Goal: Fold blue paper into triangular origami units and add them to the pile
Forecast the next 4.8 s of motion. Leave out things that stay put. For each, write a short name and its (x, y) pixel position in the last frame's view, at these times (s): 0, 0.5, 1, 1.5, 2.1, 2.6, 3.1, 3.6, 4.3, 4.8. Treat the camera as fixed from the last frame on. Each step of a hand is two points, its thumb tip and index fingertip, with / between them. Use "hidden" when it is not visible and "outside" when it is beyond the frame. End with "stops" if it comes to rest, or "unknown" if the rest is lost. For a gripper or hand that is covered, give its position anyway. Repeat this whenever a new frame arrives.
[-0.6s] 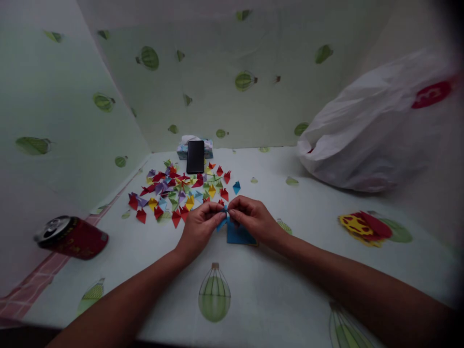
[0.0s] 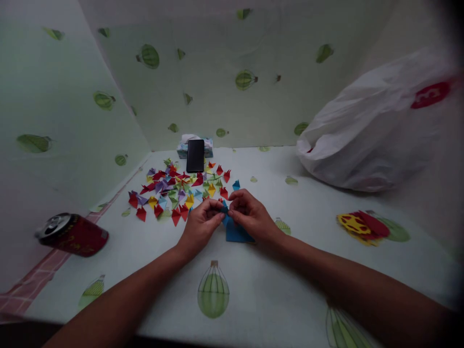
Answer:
small blue origami unit: (225, 213) (234, 200) (244, 196) (240, 196) (235, 176) (239, 175) (236, 177) (238, 173) stops
blue paper sheet: (239, 231) (239, 231) (241, 223) (235, 224) (233, 224) (233, 222) (234, 222) (235, 224) (241, 233) (243, 233)
left hand: (228, 215)/(222, 209) (225, 210)/(224, 203) (238, 232)/(241, 235) (242, 241)/(248, 243) (242, 240)/(246, 242) (242, 240)/(247, 243) (243, 241)/(247, 244) (241, 240)/(245, 243) (234, 234)/(233, 212) (234, 235)/(233, 225)
right hand: (226, 213)/(228, 202) (238, 203)/(237, 202) (247, 197)/(245, 195) (238, 196)/(237, 195) (232, 172)/(236, 171) (237, 168)/(242, 167) (237, 175)/(238, 175) (241, 183)/(239, 186) (250, 237)/(245, 219) (248, 238)/(244, 216)

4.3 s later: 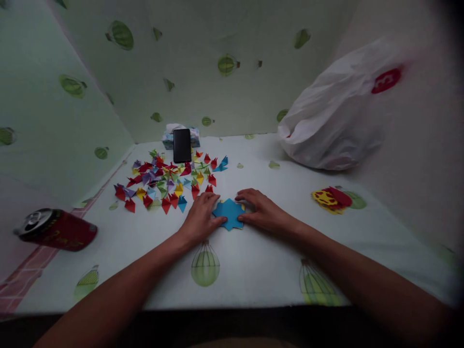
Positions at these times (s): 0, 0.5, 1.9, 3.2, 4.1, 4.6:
blue paper sheet: (229, 214) (230, 214) (231, 210) (235, 212) (235, 229) (235, 222)
left hand: (224, 217)/(222, 197) (223, 218)/(222, 209) (226, 208)/(223, 206) (219, 210)/(225, 214) (235, 217)/(232, 224) (231, 217)/(226, 223)
right hand: (238, 218)/(233, 202) (236, 219)/(232, 199) (240, 209)/(238, 205) (247, 208)/(248, 212) (244, 218)/(244, 226) (238, 212)/(236, 216)

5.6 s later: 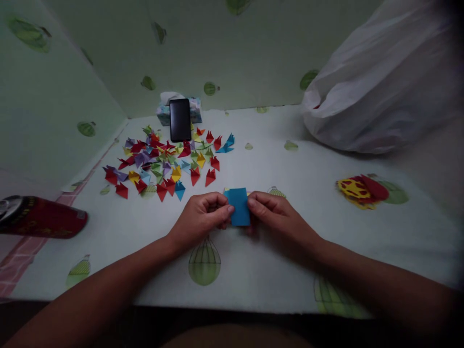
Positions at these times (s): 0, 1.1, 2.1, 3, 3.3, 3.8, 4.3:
blue paper sheet: (239, 207) (240, 214) (238, 217) (242, 224) (239, 217) (233, 205) (235, 215)
left hand: (238, 209)/(230, 216) (237, 205)/(231, 218) (236, 205)/(230, 222) (239, 212)/(231, 225) (233, 204)/(226, 221) (231, 201)/(222, 213) (240, 211)/(234, 221)
right hand: (243, 201)/(247, 220) (244, 199)/(251, 224) (239, 207)/(250, 225) (240, 206)/(254, 224) (238, 213)/(245, 228) (241, 211)/(249, 220) (242, 212)/(248, 221)

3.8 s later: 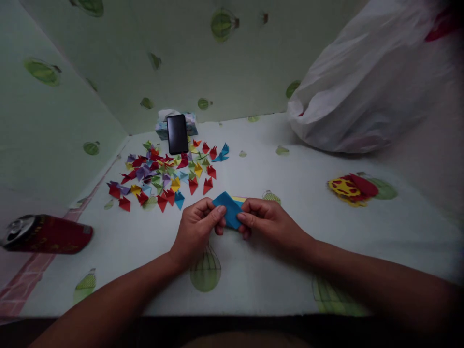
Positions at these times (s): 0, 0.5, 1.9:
blue paper sheet: (228, 211) (231, 220) (251, 177)
left hand: (226, 207)/(219, 219) (235, 216)/(231, 226) (214, 197)/(213, 206)
right hand: (236, 216)/(245, 224) (237, 217)/(244, 226) (261, 174)/(261, 181)

